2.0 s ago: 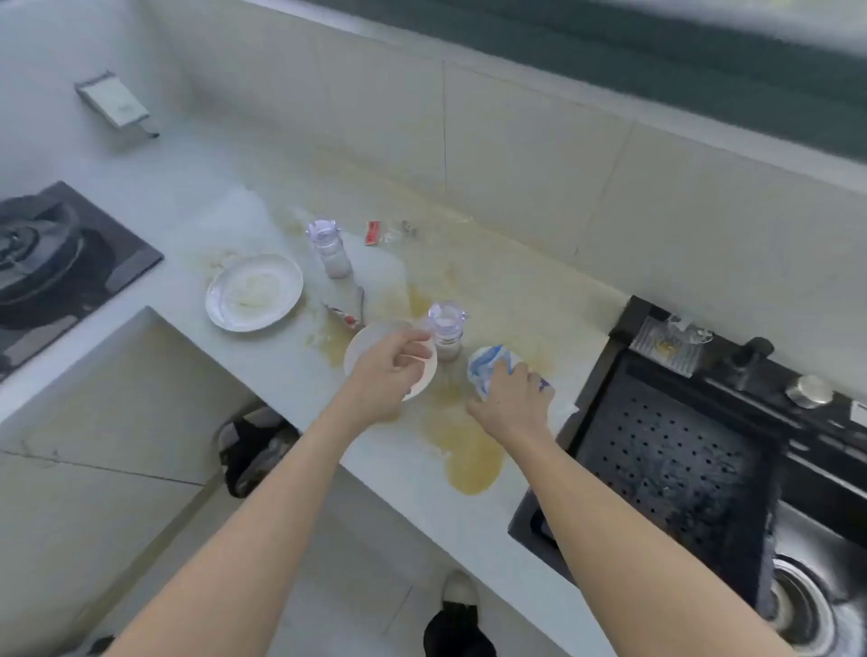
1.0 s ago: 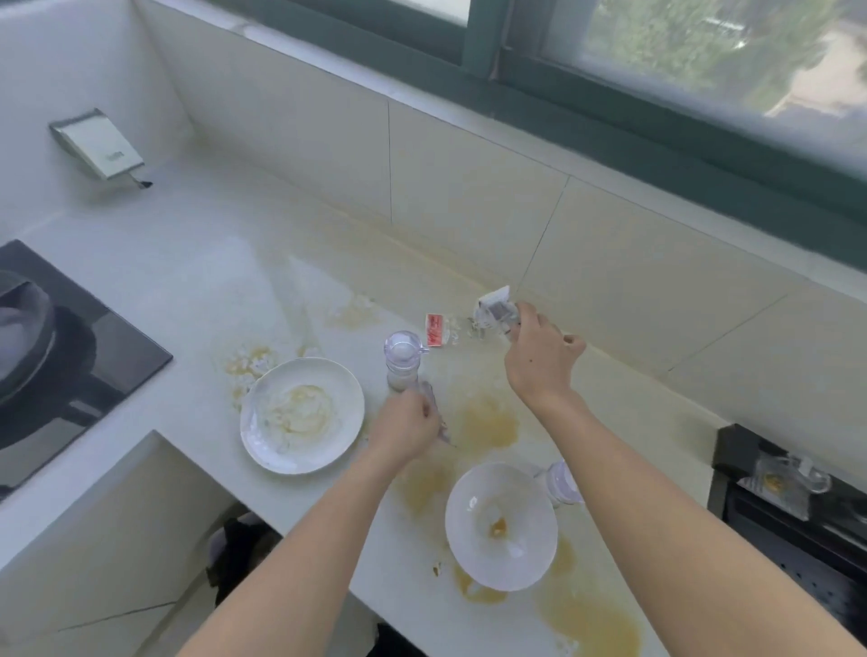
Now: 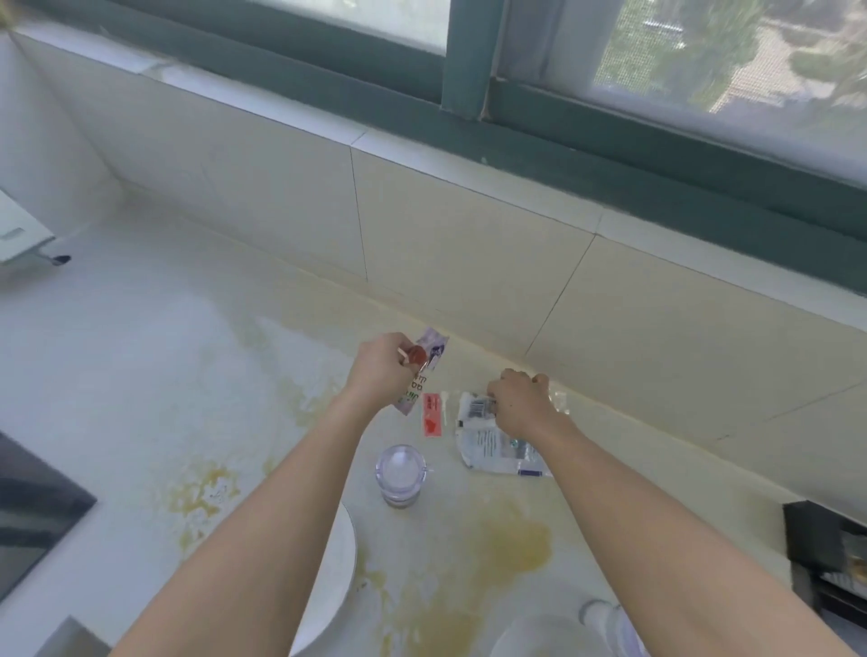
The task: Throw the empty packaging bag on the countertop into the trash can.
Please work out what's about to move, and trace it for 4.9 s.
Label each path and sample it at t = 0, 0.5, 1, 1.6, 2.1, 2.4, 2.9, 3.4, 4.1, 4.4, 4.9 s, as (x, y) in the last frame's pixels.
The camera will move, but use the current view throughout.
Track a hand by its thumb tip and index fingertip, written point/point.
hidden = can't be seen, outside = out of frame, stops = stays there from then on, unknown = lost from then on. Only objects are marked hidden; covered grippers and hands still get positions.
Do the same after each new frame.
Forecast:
blue and white packaging bag: (488, 440) (412, 337) outside outside outside hidden hidden hidden hidden hidden hidden
purple snack wrapper: (421, 366) (301, 395) outside outside outside hidden hidden hidden hidden hidden hidden
clear wrapper with red label: (447, 413) (378, 254) outside outside outside outside hidden hidden hidden hidden hidden
left hand: (414, 359)/(413, 355) (298, 375)/(295, 383) outside outside outside outside outside unknown
right hand: (508, 403)/(498, 407) (446, 326)/(439, 315) outside outside outside outside outside unknown

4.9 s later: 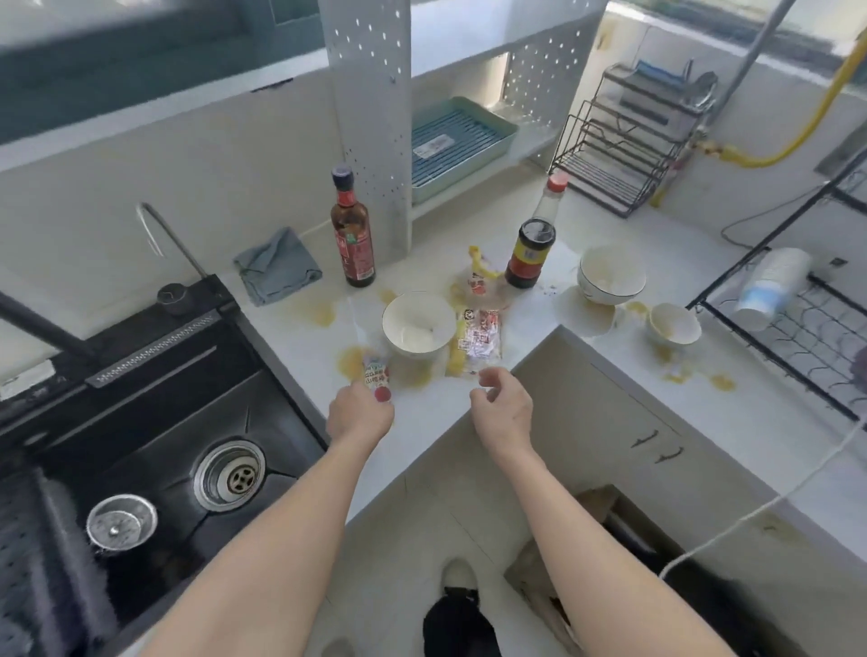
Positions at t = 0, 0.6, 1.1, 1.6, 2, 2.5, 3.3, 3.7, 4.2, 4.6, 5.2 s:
purple snack wrapper with green top: (377, 378) (378, 366) (375, 290) (397, 270) (407, 267) (447, 260) outside hidden hidden outside outside
yellow and red snack bag: (475, 340) (477, 334) (493, 284) (479, 292) (466, 254) (506, 249) outside hidden hidden outside outside
small clear and yellow wrapper: (480, 275) (480, 275) (480, 275) (469, 252) (458, 251) (506, 252) outside hidden hidden outside hidden
left hand: (385, 401)/(370, 400) (379, 369)/(386, 370) (379, 303)/(377, 298) (396, 270)/(393, 268) (408, 268)/(406, 264) (451, 272)/(442, 263) outside unknown
right hand: (480, 392)/(479, 375) (477, 353)/(508, 329) (506, 297)/(505, 299) (503, 291)/(496, 236) (484, 256)/(483, 255) (533, 266)/(526, 269) outside unknown

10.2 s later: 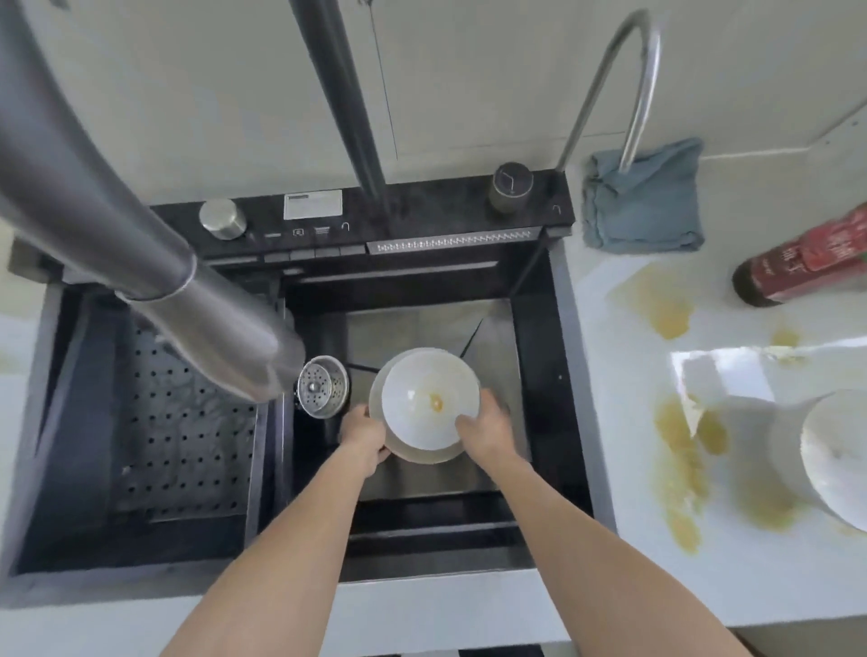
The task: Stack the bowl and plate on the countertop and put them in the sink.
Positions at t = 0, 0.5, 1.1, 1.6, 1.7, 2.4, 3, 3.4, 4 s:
white plate: (421, 427) (424, 406) (414, 376) stops
white bowl with sauce spot: (429, 398) (424, 400) (416, 383) stops
plain white bowl: (829, 458) (829, 458) (829, 458) (829, 458) (829, 458) outside outside outside outside
left hand: (383, 420)/(382, 401) (376, 422)/(380, 408) (443, 383)/(437, 345) (827, 558)/(794, 489) (838, 553)/(790, 484) outside outside outside outside
right hand: (463, 418)/(472, 393) (455, 416)/(466, 390) (506, 409)/(534, 369) outside outside outside outside outside outside

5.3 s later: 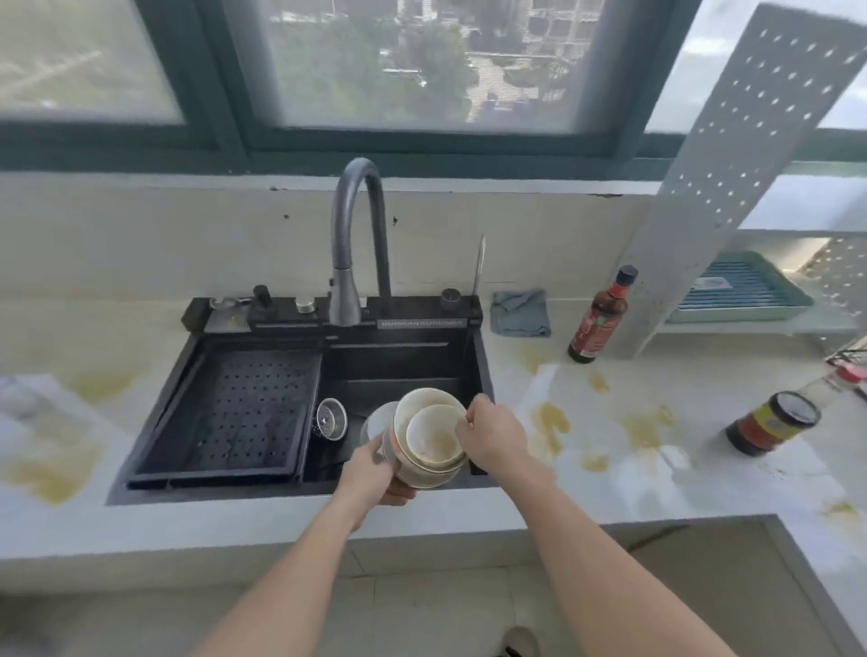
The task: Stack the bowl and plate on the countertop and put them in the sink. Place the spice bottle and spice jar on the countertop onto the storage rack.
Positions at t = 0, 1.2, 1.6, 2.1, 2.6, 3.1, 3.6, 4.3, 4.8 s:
plain white bowl: (425, 461) (399, 423) stops
white bowl with dark rim: (429, 432) (399, 416) (396, 412) (397, 415) stops
small white bowl: (436, 433) (406, 428) stops
left hand: (398, 447)/(402, 442) (382, 446)/(388, 427) (386, 415)/(382, 410) (388, 404)/(385, 406) (370, 416)/(360, 405) (215, 427)/(206, 392) outside outside outside
right hand: (468, 418)/(475, 420) (421, 417)/(418, 423) (420, 409)/(421, 411) (419, 418)/(419, 416) (406, 409)/(416, 401) (252, 401)/(250, 377) outside outside outside

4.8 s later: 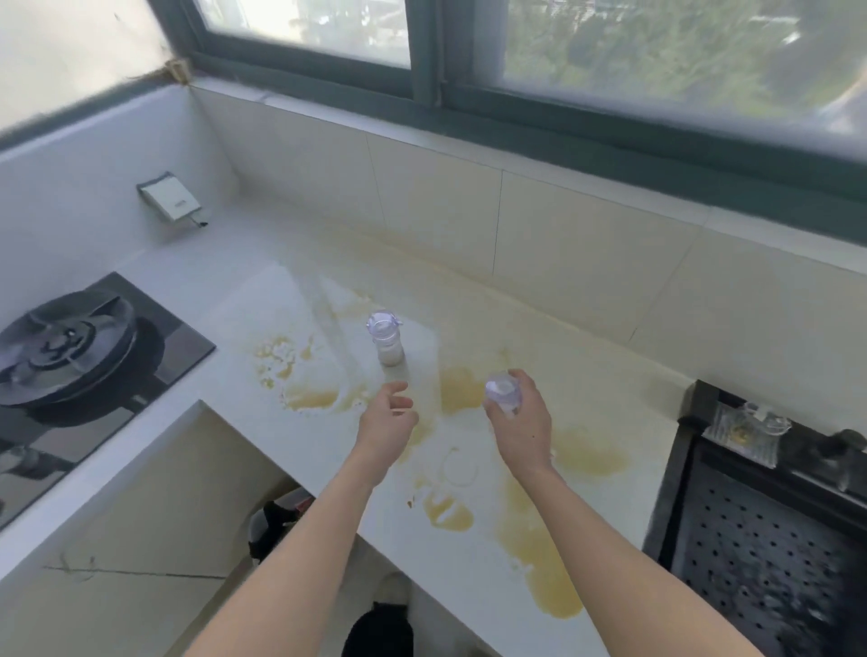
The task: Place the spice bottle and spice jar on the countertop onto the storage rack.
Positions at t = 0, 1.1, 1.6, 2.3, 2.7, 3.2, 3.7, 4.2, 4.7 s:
clear spice jar: (386, 337) (505, 356) outside hidden hidden hidden hidden hidden hidden
clear spice jar: (503, 396) (581, 405) outside hidden hidden hidden hidden hidden hidden
left hand: (409, 415)/(405, 387) (526, 335)/(533, 331) outside unknown
right hand: (488, 401)/(498, 376) (563, 374)/(585, 375) outside unknown

